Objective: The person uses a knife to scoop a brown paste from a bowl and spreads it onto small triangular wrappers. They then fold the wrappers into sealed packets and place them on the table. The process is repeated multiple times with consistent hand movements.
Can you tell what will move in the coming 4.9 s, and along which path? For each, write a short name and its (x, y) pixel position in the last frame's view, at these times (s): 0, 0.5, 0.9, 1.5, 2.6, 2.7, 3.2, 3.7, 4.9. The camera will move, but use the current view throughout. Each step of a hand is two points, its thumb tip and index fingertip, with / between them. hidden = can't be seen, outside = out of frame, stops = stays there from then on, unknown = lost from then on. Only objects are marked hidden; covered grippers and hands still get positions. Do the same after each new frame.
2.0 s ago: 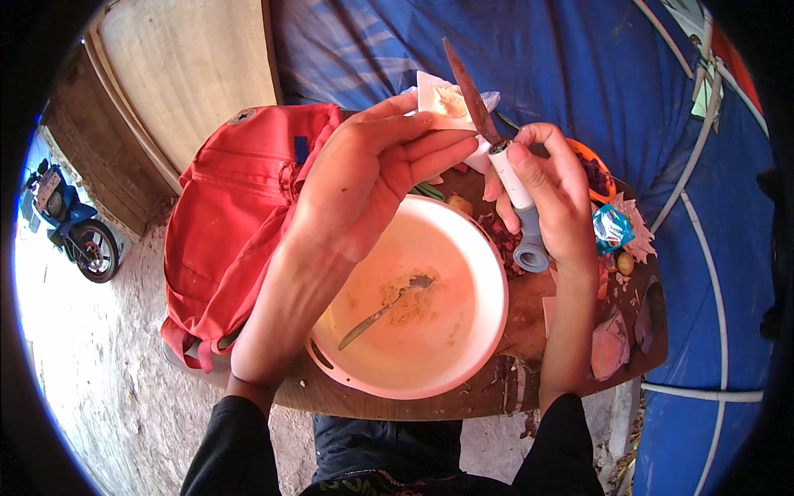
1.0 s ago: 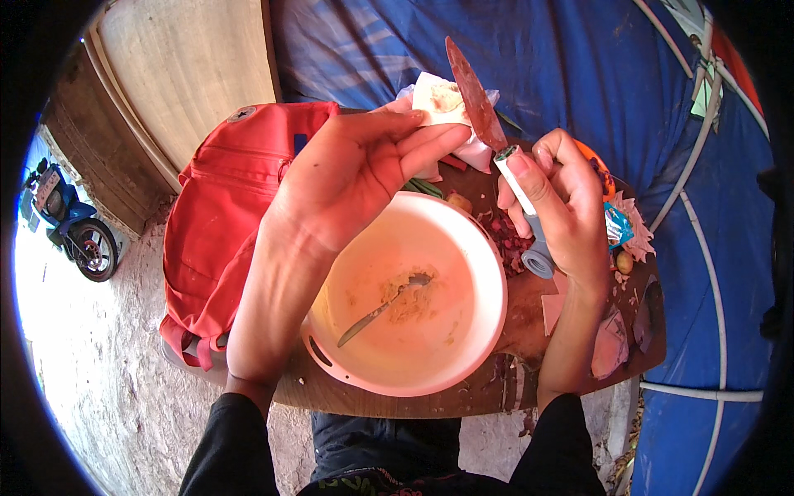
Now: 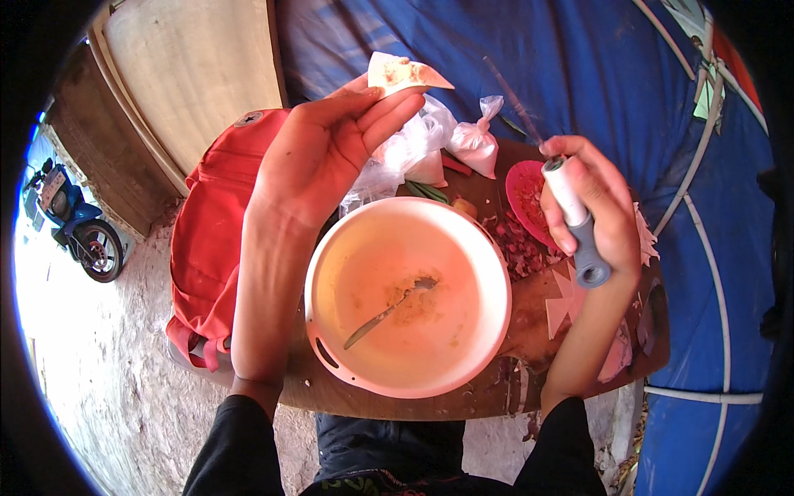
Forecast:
knife with white and gray handle: (552, 164) (520, 249) (473, 305) (457, 312) (468, 310) (474, 305) (468, 312) (464, 323) (542, 172)
pale triangular wrapper: (401, 74) hidden hidden hidden hidden hidden hidden hidden (459, 166)
left hand: (363, 89)/(397, 76) (354, 87)/(384, 87) (376, 99)/(406, 92) (387, 97)/(421, 97) (382, 92)/(423, 95) (380, 90)/(418, 94) (390, 92)/(420, 97) (388, 92)/(422, 98) (426, 147)/(476, 143)
right hand: (575, 155)/(548, 162) (533, 255)/(519, 240) (484, 312)/(478, 296) (469, 317)/(462, 302) (483, 310)/(472, 295) (497, 307)/(484, 292) (484, 316)/(474, 302) (481, 325)/(469, 311) (560, 206)/(544, 166)

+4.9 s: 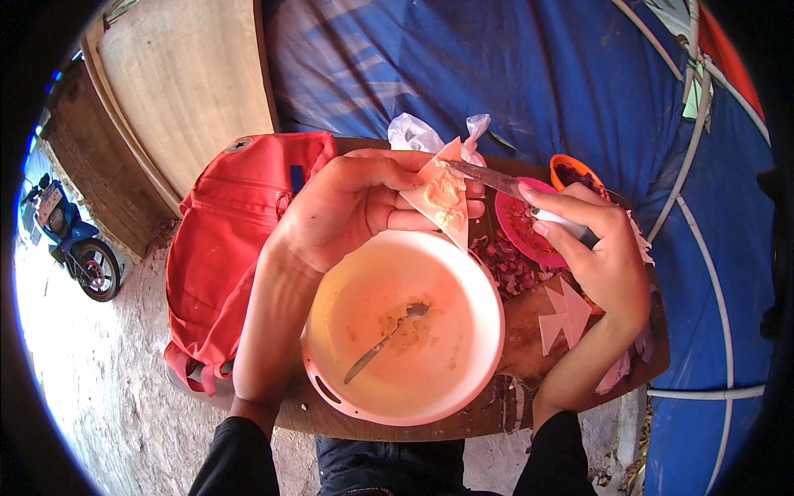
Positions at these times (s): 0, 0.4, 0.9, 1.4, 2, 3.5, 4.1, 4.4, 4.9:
knife with white and gray handle: (527, 195) (535, 187) (535, 302) (510, 303) stops
pale triangular wrapper: (442, 195) (439, 195) (422, 152) (464, 188) (498, 212) (490, 225) (489, 212) (486, 216) (487, 226)
left hand: (407, 178)/(460, 169) (405, 175)/(458, 168) (390, 150)/(425, 131) (434, 177)/(479, 160) (479, 233)/(491, 192) (481, 240)/(491, 204) (471, 230)/(483, 187) (460, 229)/(475, 194) (460, 225)/(484, 203)
right hand: (547, 227)/(530, 188) (561, 215)/(543, 177) (530, 296)/(529, 285) (532, 248)/(546, 199) (528, 221)/(539, 202) (512, 247)/(531, 215) (496, 237)/(506, 201) (489, 235)/(504, 203) (491, 240)/(508, 217)

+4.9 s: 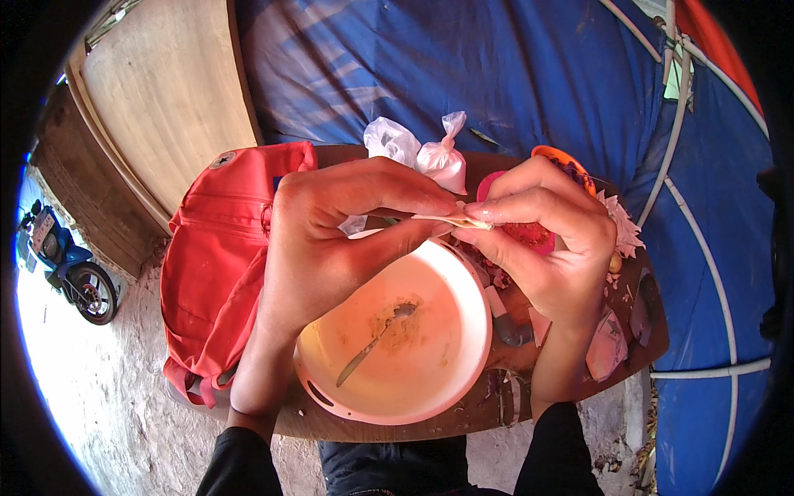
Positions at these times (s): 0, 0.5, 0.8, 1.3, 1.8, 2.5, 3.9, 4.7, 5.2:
pale triangular wrapper: (455, 222) (461, 223) (456, 209) (447, 200) (454, 205) (450, 205) (451, 211) (451, 208) (458, 204)
left hand: (429, 222)/(449, 199) (434, 230)/(442, 205) (433, 219)/(438, 197) (426, 209)/(430, 191) (436, 209)/(437, 191) (437, 208)/(435, 186) (425, 227)/(432, 196) (421, 215)/(432, 187) (427, 207)/(434, 184)
right hand: (462, 236)/(476, 211) (463, 240)/(472, 218) (462, 219)/(477, 188) (475, 212)/(478, 196) (463, 214)/(472, 188) (469, 211)/(472, 197) (457, 224)/(461, 203) (458, 223)/(460, 198) (460, 223)/(467, 194)

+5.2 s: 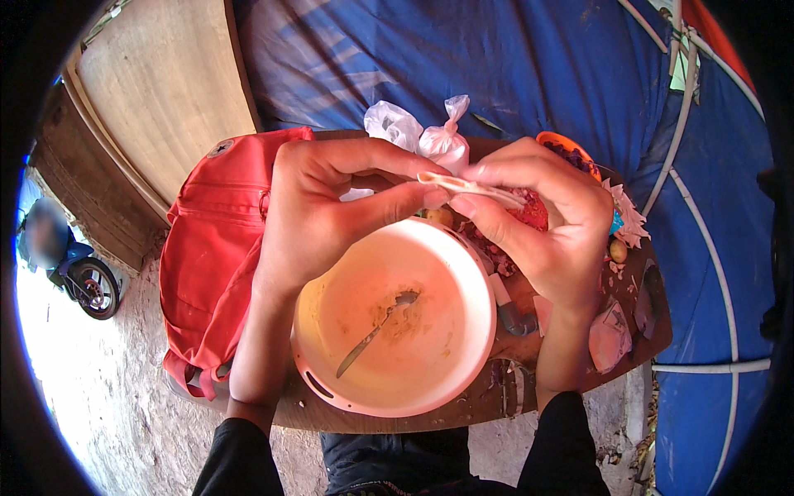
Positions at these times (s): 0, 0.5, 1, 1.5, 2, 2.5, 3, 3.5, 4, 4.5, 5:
pale triangular wrapper: (463, 187) (448, 187) (452, 183) (450, 187) (454, 179) (450, 178) (407, 153) (660, 168) hidden hidden hidden
pale triangular wrapper: hidden hidden hidden hidden hidden hidden (578, 291) (578, 291) (578, 291) (578, 291) (549, 307)
left hand: (429, 191)/(437, 166) (429, 182)/(436, 160) (431, 184)/(439, 165) (428, 184)/(436, 167) (429, 181)/(431, 165) (438, 185)/(442, 163) (391, 162)/(386, 143) (381, 152)/(388, 141) (389, 133)/(387, 171) (384, 144)/(373, 181) (383, 149)/(368, 182)
right hand: (465, 207)/(472, 176) (466, 196)/(461, 168) (458, 206)/(459, 183) (461, 201)/(460, 178) (464, 185)/(470, 165) (456, 195)/(461, 176) (443, 180)/(450, 154) (671, 178)/(668, 172) (621, 236)/(620, 238) (521, 301)/(527, 292) (537, 311)/(549, 295)

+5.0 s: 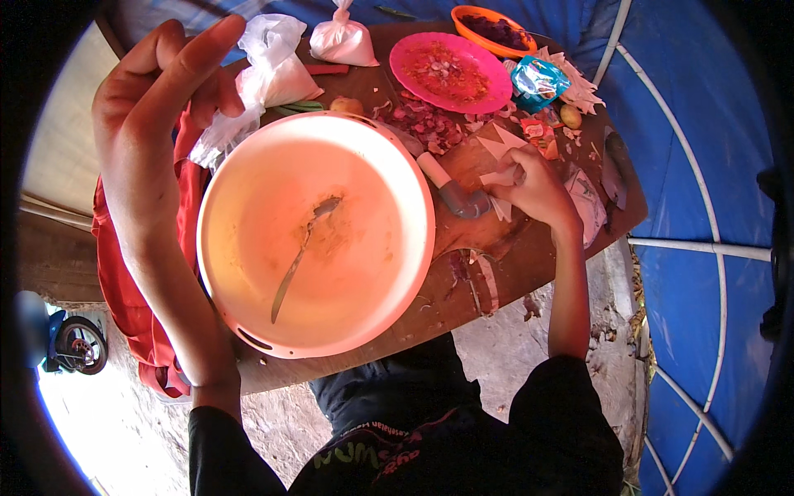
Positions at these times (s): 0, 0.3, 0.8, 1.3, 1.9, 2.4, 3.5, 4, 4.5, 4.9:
knife with white and gray handle: (429, 164) (429, 164) (429, 164) (429, 164) (429, 164) (503, 136) (395, 237) (407, 211) (406, 41) (351, 65)
pale triangular wrapper: (501, 181) (501, 192) (505, 192) (505, 181) (270, 94) (268, 71) (260, 74) (262, 72) (235, 37) (221, 35)
left hand: (209, 44)/(203, 87) (209, 34)/(201, 88) (236, 48)/(236, 74) (272, 38)/(253, 80) (283, 53)/(284, 69) (282, 31)/(289, 51) (269, 32)/(282, 52) (268, 35)/(282, 48) (236, 31)/(260, 28) (232, 35)/(273, 25)
right hand: (490, 189)/(500, 170) (504, 211)/(509, 179) (510, 204)/(521, 183) (521, 164)/(521, 160) (438, 178)/(459, 132) (560, 153)/(564, 130) (435, 233)/(432, 204) (457, 173)/(447, 162) (487, 77)/(483, 45) (411, 103)/(379, 50)

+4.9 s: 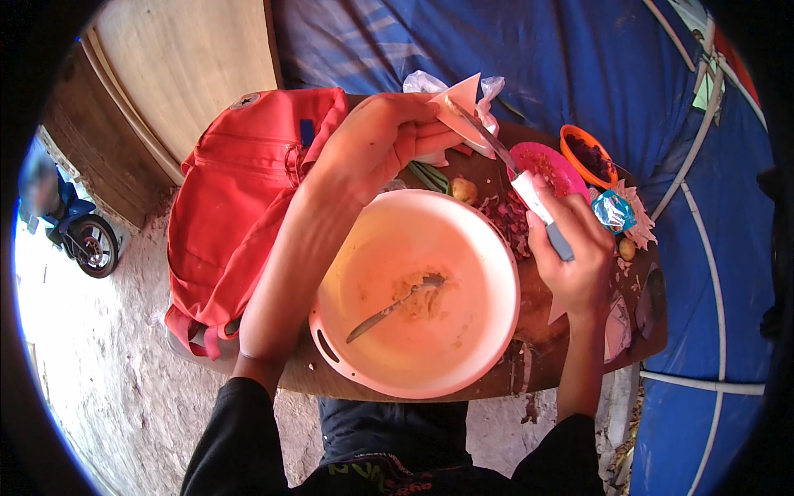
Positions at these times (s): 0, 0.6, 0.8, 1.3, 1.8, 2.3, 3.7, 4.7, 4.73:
knife with white and gray handle: (517, 176) (531, 244) (487, 321) (477, 315) (486, 321) (605, 128) (565, 200) (475, 308) (476, 309)
pale triangular wrapper: (462, 110) (453, 109) hidden hidden hidden (456, 99) (440, 76) hidden hidden
left hand: (439, 98)/(466, 107) (444, 98)/(478, 105) (422, 94)/(452, 99) (423, 89)/(452, 93) (423, 91)/(447, 92) (433, 90)/(460, 87) (405, 63)/(446, 57) (428, 84)/(456, 82) (425, 83)/(453, 80)
right hand: (537, 215)/(537, 173) (561, 261)/(567, 233) (519, 327)/(518, 312) (498, 324)/(506, 309) (513, 313)/(513, 298) (631, 168)/(611, 142) (595, 221)/(591, 200) (500, 312)/(492, 297) (503, 311)/(495, 296)

